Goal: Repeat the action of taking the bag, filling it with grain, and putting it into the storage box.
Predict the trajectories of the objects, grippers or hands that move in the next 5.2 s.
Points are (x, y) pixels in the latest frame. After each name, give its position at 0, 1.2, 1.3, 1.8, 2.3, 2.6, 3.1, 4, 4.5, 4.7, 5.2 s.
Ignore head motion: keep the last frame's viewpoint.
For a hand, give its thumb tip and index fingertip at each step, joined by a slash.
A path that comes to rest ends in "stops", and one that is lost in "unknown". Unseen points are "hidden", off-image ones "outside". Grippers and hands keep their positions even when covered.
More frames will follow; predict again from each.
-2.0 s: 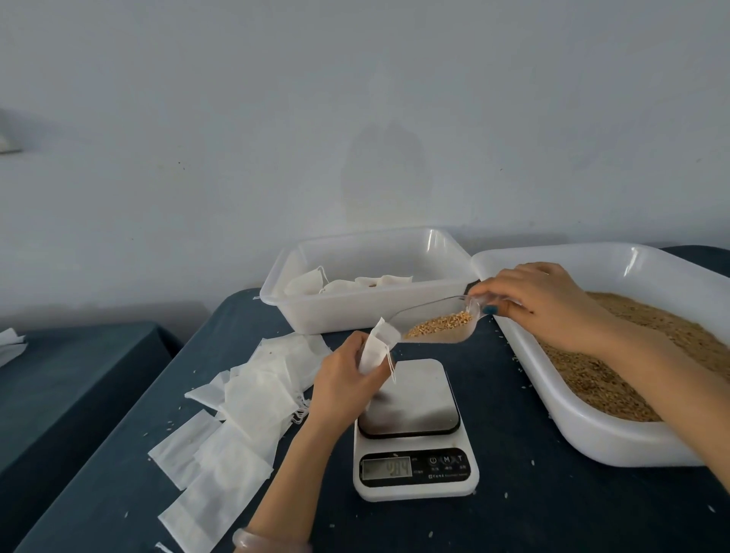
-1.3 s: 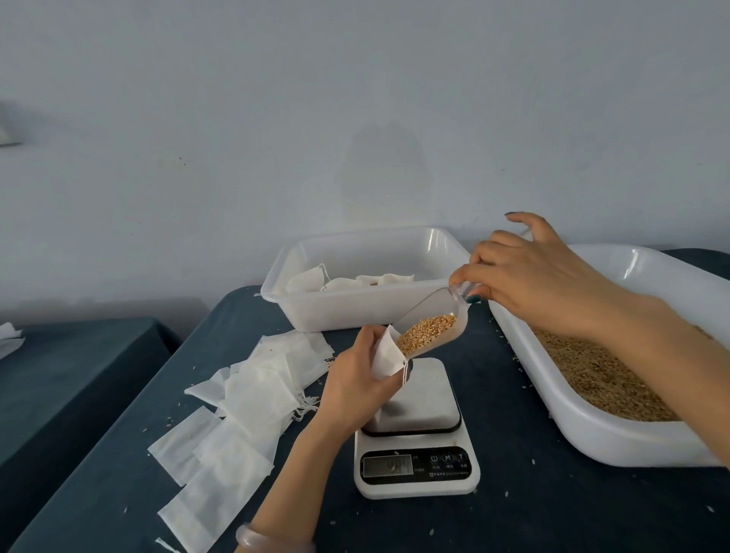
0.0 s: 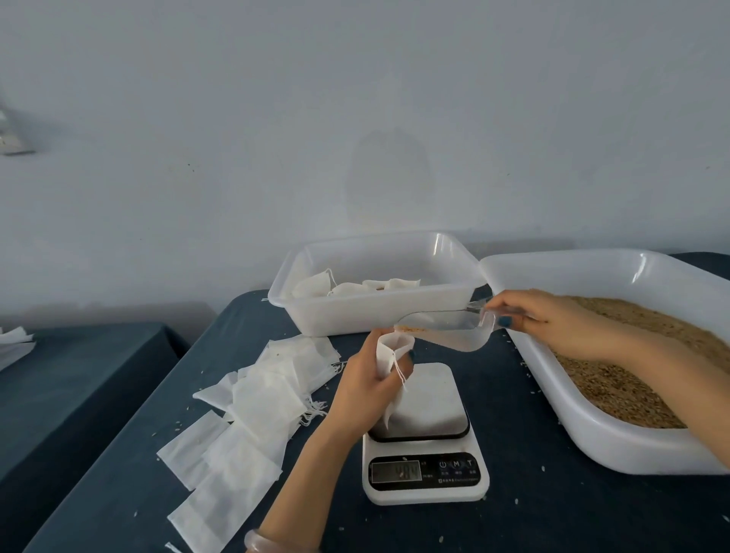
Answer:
clear plastic scoop: (462, 328) (565, 352) (577, 355) stops
white drawstring bag: (392, 367) (406, 376) (403, 381) (403, 381) (403, 381) (405, 383) (418, 305) (443, 284) stops
left hand: (407, 356)/(408, 339) (374, 342)/(380, 327) (368, 338)/(372, 328) (346, 335)/(350, 333) (345, 336)/(348, 336) (376, 343)/(375, 368) (397, 286)/(409, 277) (382, 304)/(401, 285) (268, 413)/(255, 381) (278, 413)/(263, 386) (256, 366)/(248, 378)
right hand: (498, 318)/(478, 315) (504, 293)/(502, 290) (456, 315)/(459, 317) (474, 359)/(487, 390) (475, 360)/(489, 392) (474, 360)/(489, 392) (472, 361)/(491, 391) (472, 362)/(490, 392) (472, 363)/(490, 393) (471, 362)/(489, 393) (470, 363)/(483, 393)

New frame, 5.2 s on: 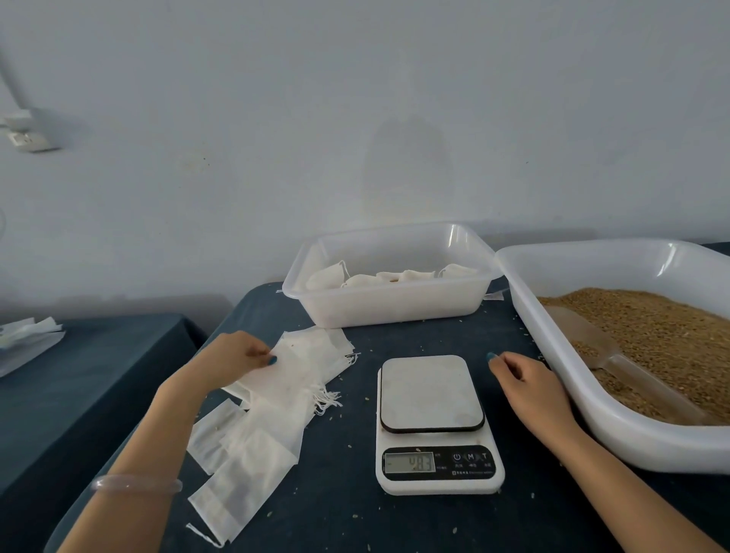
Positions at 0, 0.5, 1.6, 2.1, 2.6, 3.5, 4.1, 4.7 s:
white drawstring bag: (279, 377) (340, 333) (446, 377) (442, 370) (439, 372) (431, 373) (433, 373) (441, 374)
left hand: (271, 356)/(264, 368) (332, 316)/(317, 335) (450, 359)/(437, 351) (439, 349)/(430, 353) (433, 344)/(428, 348) (423, 337)/(423, 345) (426, 342)/(427, 348) (468, 397)/(450, 345)
right hand: (486, 355)/(499, 386) (485, 354)/(497, 384) (469, 365)/(464, 361) (459, 372)/(469, 356) (461, 366)/(468, 371) (448, 396)/(446, 378) (446, 401)/(444, 380) (464, 387)/(459, 378)

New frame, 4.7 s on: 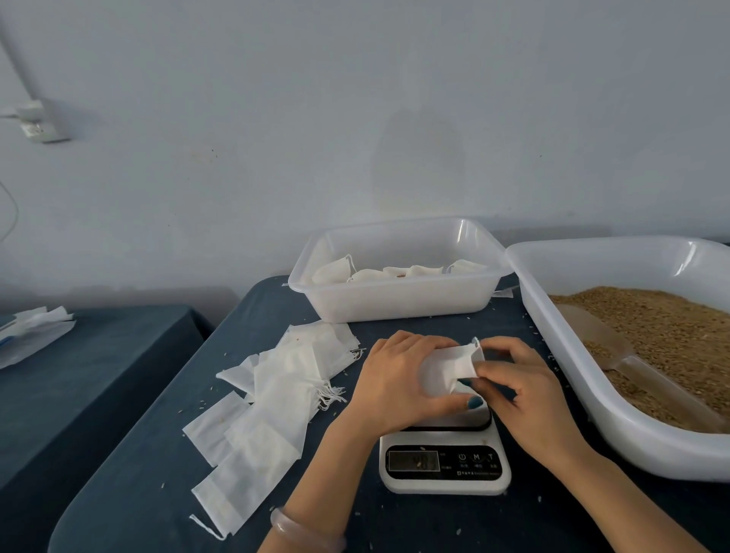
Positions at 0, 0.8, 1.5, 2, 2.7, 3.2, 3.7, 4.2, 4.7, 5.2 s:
clear plastic scoop: (611, 347) (611, 347) (611, 347) (611, 341) (631, 301) (606, 326) (580, 261) (496, 313) (494, 317) (506, 316)
white drawstring bag: (448, 373) (439, 364) (428, 353) (428, 353) (430, 356) (430, 353) (410, 341) (414, 345) (418, 344) (411, 340)
left hand: (475, 396)/(457, 343) (447, 380)/(438, 353) (435, 367)/(423, 348) (435, 368)/(424, 348) (436, 371)/(426, 351) (439, 370)/(429, 351) (427, 347)/(418, 334) (428, 356)/(418, 337) (431, 355)/(423, 334) (419, 350)/(413, 326)
right hand: (471, 385)/(465, 376) (451, 376)/(456, 367) (609, 325)/(618, 313) (656, 371)/(636, 319) (657, 331)/(659, 300) (597, 334)/(614, 342) (597, 285)/(595, 293) (532, 315)/(511, 297) (534, 318)/(515, 299) (549, 318)/(526, 300)

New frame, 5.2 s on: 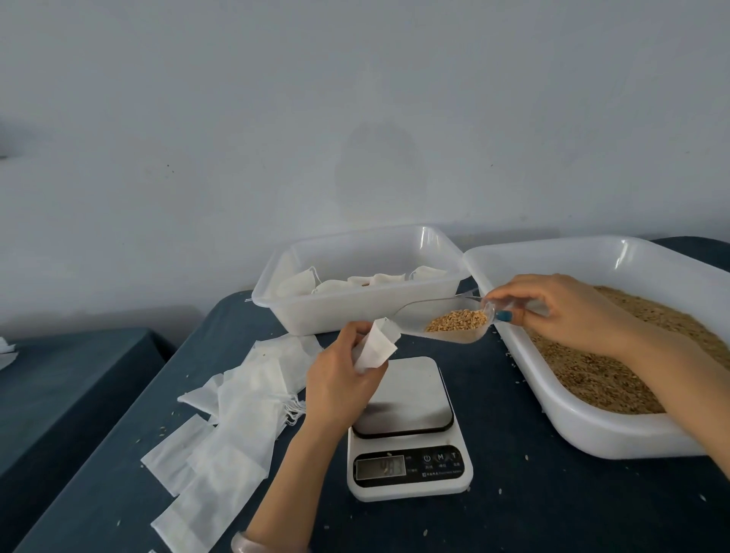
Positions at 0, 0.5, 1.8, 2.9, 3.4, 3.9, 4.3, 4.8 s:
clear plastic scoop: (459, 319) (448, 323) (447, 311) (549, 324) (555, 335) (561, 346) stops
white drawstring bag: (375, 348) (390, 359) (389, 359) (371, 365) (396, 371) stops
left hand: (383, 357)/(375, 334) (405, 367)/(387, 337) (411, 366)/(397, 339) (374, 329)/(374, 342) (384, 348)/(402, 338) (370, 343)/(372, 336) (363, 344)/(366, 337) (387, 348)/(384, 345)
right hand: (500, 318)/(479, 302) (486, 303)/(462, 293) (483, 282)/(461, 272) (569, 324)/(589, 344) (455, 316)/(442, 306) (452, 347)/(459, 363) (449, 354)/(457, 369) (446, 356)/(454, 370)

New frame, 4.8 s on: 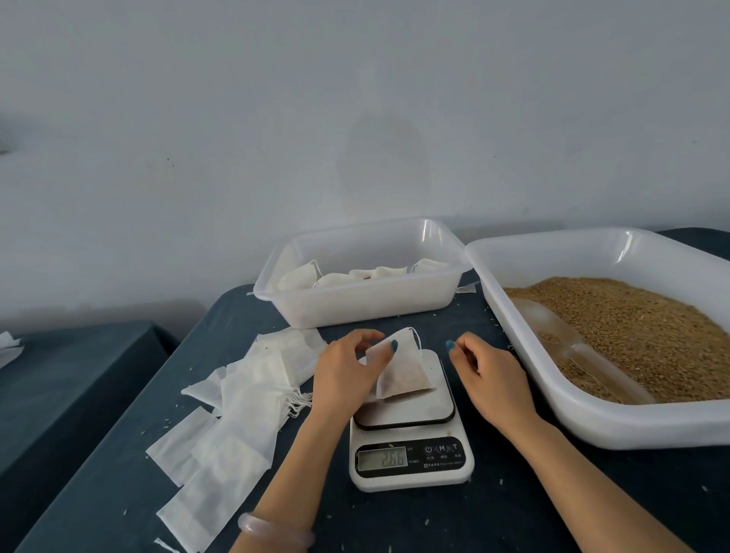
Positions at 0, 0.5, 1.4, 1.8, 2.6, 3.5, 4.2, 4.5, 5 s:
white drawstring bag: (399, 366) (348, 229) (295, 276) stops
white drawstring bag: (211, 495) (211, 495) (211, 495) (214, 498) (347, 338) (407, 359) stops
left hand: (388, 341)/(385, 337) (334, 212)/(345, 221) (274, 340)/(276, 342) (239, 490)/(220, 438) (339, 338)/(333, 320) (425, 375)/(404, 299) (433, 380)/(413, 317) (430, 377)/(408, 316) (421, 375)/(406, 319)
right hand: (448, 348)/(456, 363) (448, 346)/(459, 365) (444, 351)/(457, 371) (442, 356)/(452, 371) (438, 347)/(437, 364) (431, 346)/(444, 342) (419, 358)/(414, 348) (419, 359)/(424, 362) (412, 372)/(410, 361)

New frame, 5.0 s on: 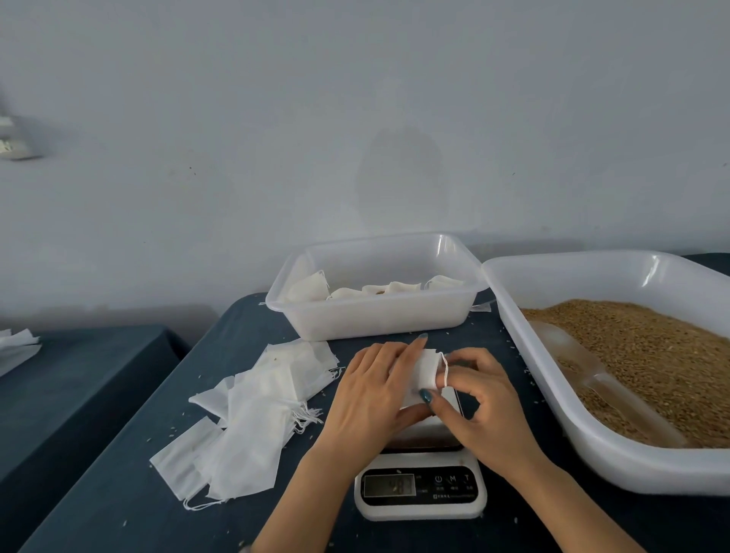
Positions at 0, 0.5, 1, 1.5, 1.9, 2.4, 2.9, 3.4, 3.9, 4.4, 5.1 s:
clear plastic scoop: (584, 365) (584, 365) (584, 365) (584, 365) (584, 367) (573, 354) (588, 349) (563, 340) (556, 302) (468, 320) (459, 334)
white drawstring bag: (423, 381) (417, 380) (412, 379) (400, 370) (400, 370) (401, 371) (401, 372) (403, 373) (393, 361) (382, 359) (392, 361)
left hand: (433, 398)/(419, 338) (426, 395)/(419, 354) (417, 390)/(403, 361) (404, 386)/(393, 356) (405, 386)/(395, 355) (406, 386)/(395, 355) (406, 385)/(395, 353) (406, 387)/(397, 355) (405, 369)/(398, 358) (397, 369)/(385, 354) (410, 375)/(388, 353)
right hand: (423, 394)/(422, 383) (420, 398)/(417, 391) (420, 391)/(418, 384) (458, 319)/(457, 289) (614, 370)/(617, 351) (578, 362)/(598, 374) (605, 368)/(609, 337) (561, 361)/(575, 375) (567, 317)/(578, 339) (517, 328)/(496, 308) (501, 313)/(472, 298)

